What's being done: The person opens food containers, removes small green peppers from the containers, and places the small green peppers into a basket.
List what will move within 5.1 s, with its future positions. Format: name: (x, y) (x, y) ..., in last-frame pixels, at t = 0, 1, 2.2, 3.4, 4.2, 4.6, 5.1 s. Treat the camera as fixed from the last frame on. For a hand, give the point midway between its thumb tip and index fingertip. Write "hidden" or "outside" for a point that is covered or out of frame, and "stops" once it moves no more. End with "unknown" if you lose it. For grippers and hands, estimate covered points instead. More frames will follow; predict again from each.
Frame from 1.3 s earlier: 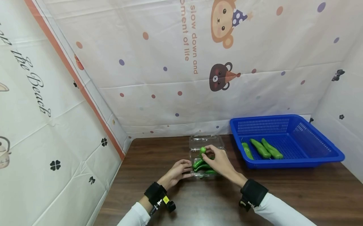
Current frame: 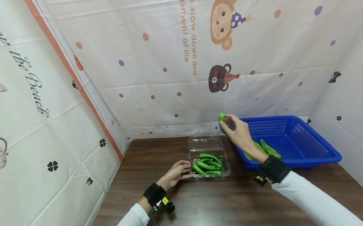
small green pepper: (222, 122) (259, 115) (254, 155) hidden (254, 153) stops
right hand: (223, 120) (261, 111) (255, 152) (218, 136) (208, 159) (208, 161) (207, 163)

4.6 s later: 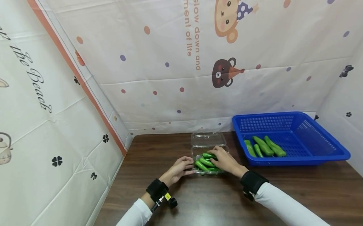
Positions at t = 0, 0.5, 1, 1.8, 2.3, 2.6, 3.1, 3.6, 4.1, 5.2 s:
small green pepper: (210, 156) (211, 158) (210, 158) (210, 158) (209, 155) (210, 152) (211, 148) (216, 138) (223, 124) (259, 102)
right hand: (210, 158) (210, 160) (209, 160) (208, 159) (208, 157) (209, 154) (210, 151) (216, 140) (223, 126) (259, 102)

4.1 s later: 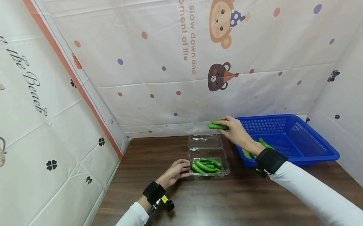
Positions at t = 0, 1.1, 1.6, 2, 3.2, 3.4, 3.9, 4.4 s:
small green pepper: (218, 126) (253, 105) (257, 118) (257, 137) (256, 146) stops
right hand: (218, 128) (253, 104) (257, 120) (259, 139) (254, 123) (247, 118) (223, 128) (205, 150)

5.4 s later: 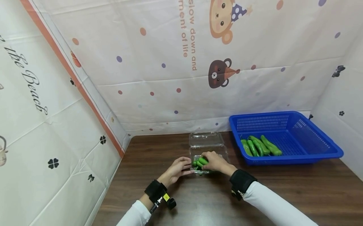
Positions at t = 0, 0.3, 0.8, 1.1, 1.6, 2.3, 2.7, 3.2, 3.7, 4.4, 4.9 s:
pair of small green peppers: (202, 163) (203, 159) (207, 139) (209, 136) (223, 122) (247, 115) (254, 115) (259, 117) (259, 128) (252, 145) (252, 146)
right hand: (203, 166) (203, 163) (207, 143) (208, 138) (221, 123) (245, 115) (252, 115) (259, 118) (259, 129) (256, 147) (257, 146)

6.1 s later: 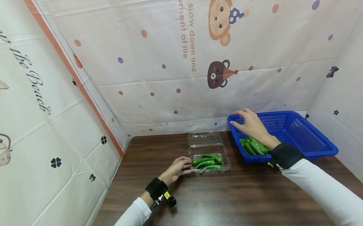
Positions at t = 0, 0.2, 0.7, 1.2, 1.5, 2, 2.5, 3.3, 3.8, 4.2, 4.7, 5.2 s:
pair of slender dark green peppers: (209, 159) (209, 159) (209, 159) (209, 159) (209, 159) (208, 159) (207, 158) (209, 148) (212, 161) (212, 162) (211, 162) (210, 150)
right hand: (234, 120) (226, 123) (216, 135) (214, 150) (213, 154) (214, 159) (213, 158) (214, 150) (215, 162) (216, 164) (214, 163) (213, 151)

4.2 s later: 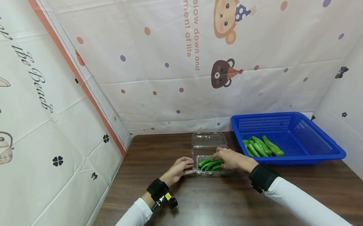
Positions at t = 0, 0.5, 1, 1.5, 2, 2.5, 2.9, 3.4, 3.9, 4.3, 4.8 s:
pair of slender dark green peppers: (214, 163) (214, 163) (213, 151) (220, 133) (247, 111) (260, 118) (262, 126) (262, 139) (263, 141) stops
right hand: (218, 165) (217, 165) (216, 152) (224, 134) (252, 113) (265, 120) (268, 128) (271, 141) (272, 145) (273, 145) (271, 127)

